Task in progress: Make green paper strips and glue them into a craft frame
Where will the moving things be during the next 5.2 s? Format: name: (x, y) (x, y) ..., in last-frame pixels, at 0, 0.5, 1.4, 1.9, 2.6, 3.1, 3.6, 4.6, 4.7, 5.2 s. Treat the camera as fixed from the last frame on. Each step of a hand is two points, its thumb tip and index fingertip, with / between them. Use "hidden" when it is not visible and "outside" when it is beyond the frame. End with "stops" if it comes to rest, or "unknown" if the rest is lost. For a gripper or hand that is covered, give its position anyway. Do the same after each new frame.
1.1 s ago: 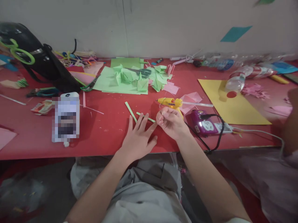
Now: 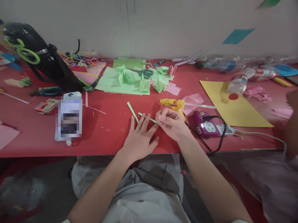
light green rectangular paper piece: (162, 71) (162, 71) (162, 71) (162, 71) (162, 71) (160, 65) (157, 59) (121, 101) (123, 101) (126, 98)
left hand: (157, 137)/(158, 123) (157, 138)/(157, 124) (157, 137)/(160, 120) (155, 136)/(158, 119) (137, 91)/(132, 102) (128, 88)/(127, 96) (128, 87)/(129, 93) (125, 81)/(124, 84) (126, 81)/(124, 84) (123, 80)/(125, 81)
right hand: (159, 118)/(165, 119) (158, 120)/(162, 117) (169, 134)/(165, 129) (168, 135)/(165, 127) (167, 68)/(167, 70) unknown

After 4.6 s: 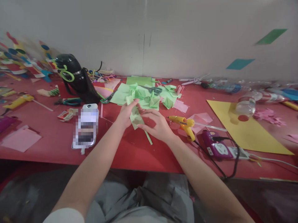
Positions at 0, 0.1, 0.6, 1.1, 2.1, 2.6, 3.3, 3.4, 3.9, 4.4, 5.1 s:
light green rectangular paper piece: (136, 116) (137, 116) (139, 114) (142, 111) (143, 116) (143, 121) (140, 129) (140, 129) (140, 130) (140, 129) (137, 128)
left hand: (140, 99)/(138, 101) (141, 99)/(139, 101) (138, 98)/(139, 99) (142, 99)/(140, 100) (141, 101)/(137, 100) (140, 111)/(139, 109) (143, 122)/(144, 122) (143, 123)/(144, 121) (143, 124)/(143, 125) (144, 124)/(143, 125) (141, 123)/(141, 124)
right hand: (139, 126)/(140, 119) (137, 125)/(142, 118) (143, 119)/(144, 111) (151, 113)/(147, 109) (148, 113)/(146, 114) (149, 115)/(148, 120) (145, 122)/(145, 126) (145, 123)/(145, 127) (145, 123)/(145, 126) (145, 123)/(145, 125) (147, 123)/(146, 121)

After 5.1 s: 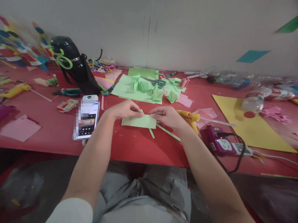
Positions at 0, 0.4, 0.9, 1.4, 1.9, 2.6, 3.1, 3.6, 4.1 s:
light green rectangular paper piece: (139, 121) (139, 119) (142, 120) (144, 116) (147, 113) (145, 116) (146, 116) stops
left hand: (144, 116)/(143, 117) (144, 115)/(142, 115) (148, 116)/(147, 116) (140, 110)/(139, 110) (139, 105)/(138, 107) (147, 111)/(146, 111) (149, 110)/(148, 109) (148, 111)/(149, 108) (147, 109)/(148, 106)
right hand: (150, 116)/(148, 114) (152, 111)/(151, 110) (148, 113)/(148, 117) (153, 110)/(153, 113) (154, 108)/(155, 111) (152, 111)/(149, 111) (151, 110)/(151, 110) (152, 110)/(150, 108) (153, 109)/(150, 107)

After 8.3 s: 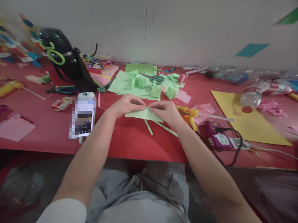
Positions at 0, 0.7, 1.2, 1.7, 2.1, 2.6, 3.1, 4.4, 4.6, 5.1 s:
left hand: (147, 109)/(146, 107) (148, 112)/(147, 109) (148, 107)/(148, 105) (146, 111)/(145, 107) (148, 112)/(147, 108) (142, 108)/(143, 104) (143, 102)/(143, 100) (145, 98)/(143, 97) (144, 100)/(142, 97) (145, 109)/(145, 107)

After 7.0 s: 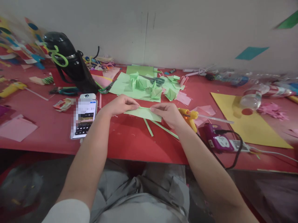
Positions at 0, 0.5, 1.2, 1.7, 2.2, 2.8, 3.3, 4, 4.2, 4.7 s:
left hand: (140, 108)/(140, 108) (144, 107)/(144, 105) (146, 109)/(147, 107) (147, 110)/(146, 108) (147, 111)/(146, 109) (147, 110)/(146, 110) (147, 112)/(145, 111) stops
right hand: (149, 109)/(150, 109) (151, 108)/(152, 107) (148, 108)/(149, 108) (147, 110)/(148, 110) (147, 110)/(147, 111) (147, 111)/(148, 110) (146, 112)/(147, 111) (146, 112)/(147, 111) (146, 110)/(146, 111) (145, 114)/(147, 113)

